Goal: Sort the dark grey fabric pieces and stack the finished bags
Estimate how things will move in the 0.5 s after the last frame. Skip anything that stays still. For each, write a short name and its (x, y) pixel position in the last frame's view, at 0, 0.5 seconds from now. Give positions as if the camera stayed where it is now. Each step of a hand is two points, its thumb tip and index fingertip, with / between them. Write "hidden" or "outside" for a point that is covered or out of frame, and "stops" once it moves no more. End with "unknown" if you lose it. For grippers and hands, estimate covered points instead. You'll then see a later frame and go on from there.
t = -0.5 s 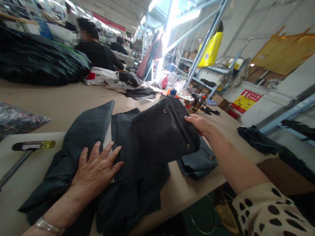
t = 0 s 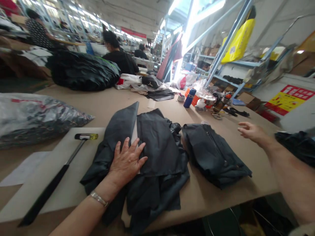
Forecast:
left hand: (142, 156)/(142, 144) (123, 145)/(119, 136)
right hand: (234, 128)/(233, 125) (129, 183)/(128, 153)

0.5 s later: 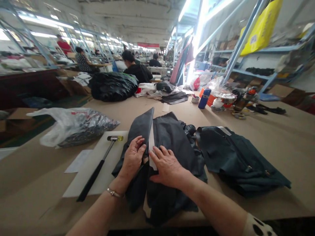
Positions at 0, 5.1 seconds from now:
left hand: (145, 144)/(142, 137) (162, 158)/(163, 158)

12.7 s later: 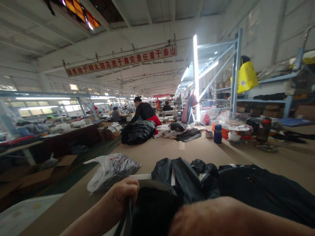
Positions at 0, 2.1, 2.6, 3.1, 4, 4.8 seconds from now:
dark grey zippered bag: (154, 206) (216, 180) (242, 190) (263, 197) stops
dark grey zippered bag: hidden hidden (179, 198) (179, 198) (176, 187) (162, 199)
right hand: outside (240, 156)/(243, 162) unknown

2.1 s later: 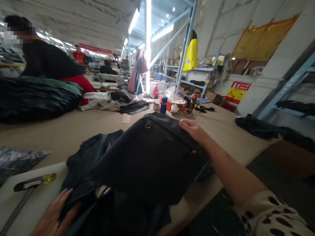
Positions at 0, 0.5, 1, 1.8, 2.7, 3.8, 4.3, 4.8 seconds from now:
dark grey zippered bag: (150, 161) (177, 156) (188, 154) stops
dark grey zippered bag: hidden (113, 181) (113, 181) (103, 176) (74, 205) (55, 223) (53, 226) outside

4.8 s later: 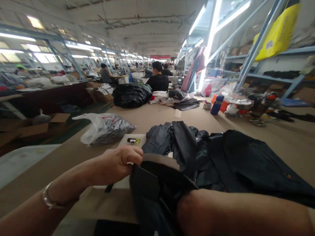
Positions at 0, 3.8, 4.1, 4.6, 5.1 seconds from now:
dark grey zippered bag: (157, 193) (272, 169) stops
dark grey unturned fabric bag: (175, 141) (175, 141) (175, 141) (166, 149) (165, 149)
left hand: (137, 163)/(133, 173) (145, 158)/(143, 154) (143, 156)/(141, 151) (142, 150)/(145, 156) (138, 147)/(140, 147)
right hand: (160, 212)/(164, 219) (296, 162)/(313, 152) (212, 154)/(209, 145) (181, 173)/(177, 163) (182, 172)/(179, 164)

